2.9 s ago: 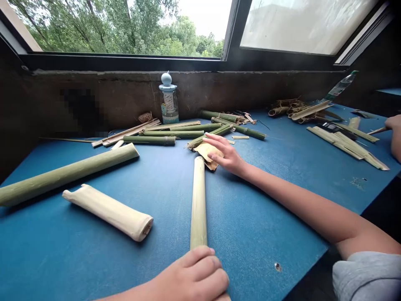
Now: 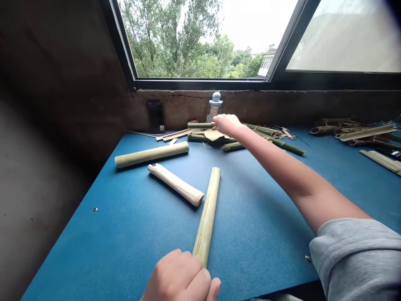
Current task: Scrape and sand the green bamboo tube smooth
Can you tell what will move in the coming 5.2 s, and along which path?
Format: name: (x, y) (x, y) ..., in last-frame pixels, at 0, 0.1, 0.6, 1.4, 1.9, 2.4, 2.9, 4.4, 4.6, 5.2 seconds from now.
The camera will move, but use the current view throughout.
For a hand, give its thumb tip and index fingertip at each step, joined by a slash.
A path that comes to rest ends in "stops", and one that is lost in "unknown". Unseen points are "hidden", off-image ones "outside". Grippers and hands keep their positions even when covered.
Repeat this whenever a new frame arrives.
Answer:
scraped pale green bamboo tube: (205, 230) (205, 231) (218, 234) (243, 234) (228, 223) (222, 214) stops
wooden-handled carving knife: hidden hidden hidden (269, 184) (248, 176) (242, 185) (239, 181) (238, 179) stops
short dark green bamboo tube: (206, 125) (210, 132) (215, 131) stops
left hand: (210, 270)/outside (210, 271)/outside outside/(226, 281) outside (241, 236)/(238, 234) (247, 228)/(243, 235) (248, 226)/(242, 234) (252, 232)/(244, 234) unknown
right hand: (213, 133)/(213, 127) (217, 134)/(218, 129) (227, 116)/(228, 122) (253, 182)/(247, 181) (232, 176)/(228, 173) (228, 188)/(226, 186) (226, 185)/(226, 184) (227, 183)/(228, 183) (227, 182)/(228, 182) (225, 180)/(227, 181)

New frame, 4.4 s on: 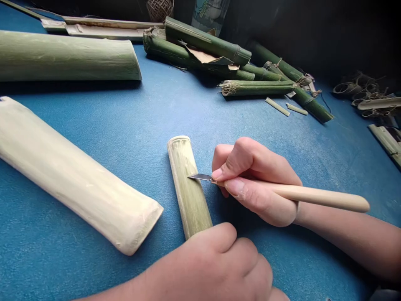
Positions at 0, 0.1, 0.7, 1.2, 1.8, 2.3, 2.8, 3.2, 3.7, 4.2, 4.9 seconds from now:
wooden-handled carving knife: (279, 191) (280, 192) (281, 181) (272, 178) (273, 185) (277, 188) (275, 189) (281, 187) (259, 146) (254, 146) (252, 157)
right hand: (229, 186)/(237, 194) (226, 181)/(236, 189) (223, 175)/(233, 183) (225, 176)/(232, 179) (221, 181)/(230, 185) (222, 184)/(234, 188) (221, 181)/(235, 186) (226, 176)/(232, 178) (217, 141)/(212, 139) (216, 136)/(209, 142) (211, 147)/(210, 153)

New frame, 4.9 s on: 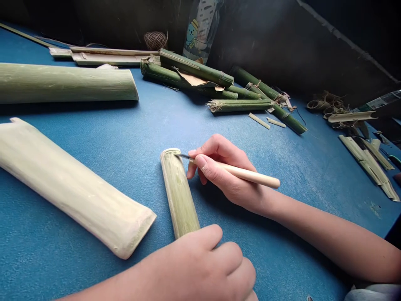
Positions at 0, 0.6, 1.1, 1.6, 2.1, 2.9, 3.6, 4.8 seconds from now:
wooden-handled carving knife: (229, 169) (221, 180) (214, 155) (210, 165) (215, 163) (213, 165) (212, 162) (216, 151)
left hand: (237, 286)/(223, 299) (244, 283)/(224, 296) (252, 294)/(228, 298) (245, 290)/outside outside (248, 287)/(228, 296) (253, 288)/(227, 289) (256, 281)/(234, 291)
right hand: (196, 161)/(196, 165) (205, 173)/(191, 160) (202, 150)/(205, 141) (195, 164)/(186, 165) (197, 164)/(184, 164) (197, 164)/(192, 170) (195, 162)/(189, 167) (200, 152)/(193, 157)

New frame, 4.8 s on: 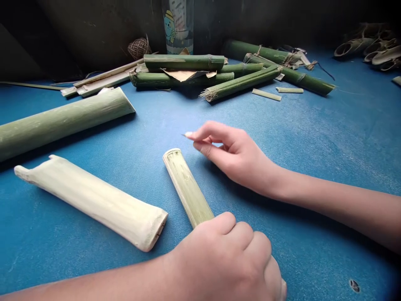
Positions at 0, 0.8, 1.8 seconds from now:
wooden-handled carving knife: (212, 145) (206, 140) (206, 161)
left hand: (276, 265)/(252, 274) (283, 278)/(255, 283) (293, 290)/(258, 284)
right hand: (195, 150)/(190, 156) (189, 145)/(186, 150) (197, 158)/(193, 166)

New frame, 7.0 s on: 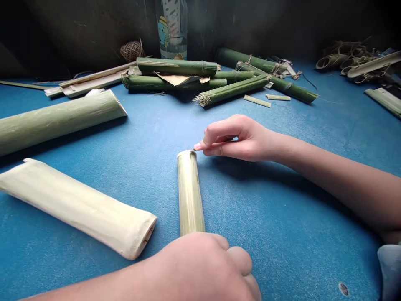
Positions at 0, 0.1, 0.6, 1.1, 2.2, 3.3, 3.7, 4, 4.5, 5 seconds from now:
wooden-handled carving knife: (218, 145) (219, 148) (219, 158) (219, 160) (219, 162) (218, 151) (218, 158) (218, 160) (215, 159) (215, 158)
left hand: outside outside (234, 300)/(219, 298) outside outside (227, 296)/(215, 298) (227, 294)/(214, 291) (225, 298)/(214, 294) (241, 298)/(226, 299) (242, 293)/(227, 294)
right hand: (204, 155)/(207, 158) (205, 156)/(208, 160) (206, 163)/(208, 172) (208, 164)/(208, 171) (205, 163)/(205, 169) (203, 158)/(205, 165) (204, 162)/(205, 168) (209, 164)/(209, 172) (207, 161)/(203, 168) (205, 160)/(207, 167)

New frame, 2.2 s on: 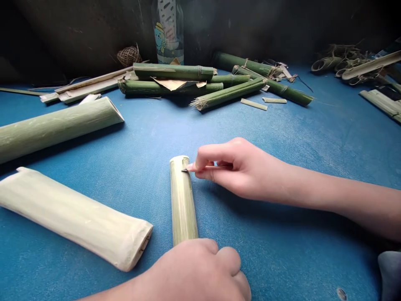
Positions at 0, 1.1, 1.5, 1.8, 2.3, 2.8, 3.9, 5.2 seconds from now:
wooden-handled carving knife: (214, 168) (213, 157) (214, 163) (214, 165) (211, 164) (211, 163) (211, 149) (198, 156)
left hand: outside outside outside/(211, 300) outside outside (240, 300)/outside (243, 297)/outside unknown
right hand: (201, 169)/(201, 175) (199, 164)/(201, 170) (200, 168)/(201, 174) (205, 170)/(205, 178) (203, 167)/(200, 173) (201, 166)/(202, 172) (196, 153)/(192, 155) (182, 156)/(184, 164)

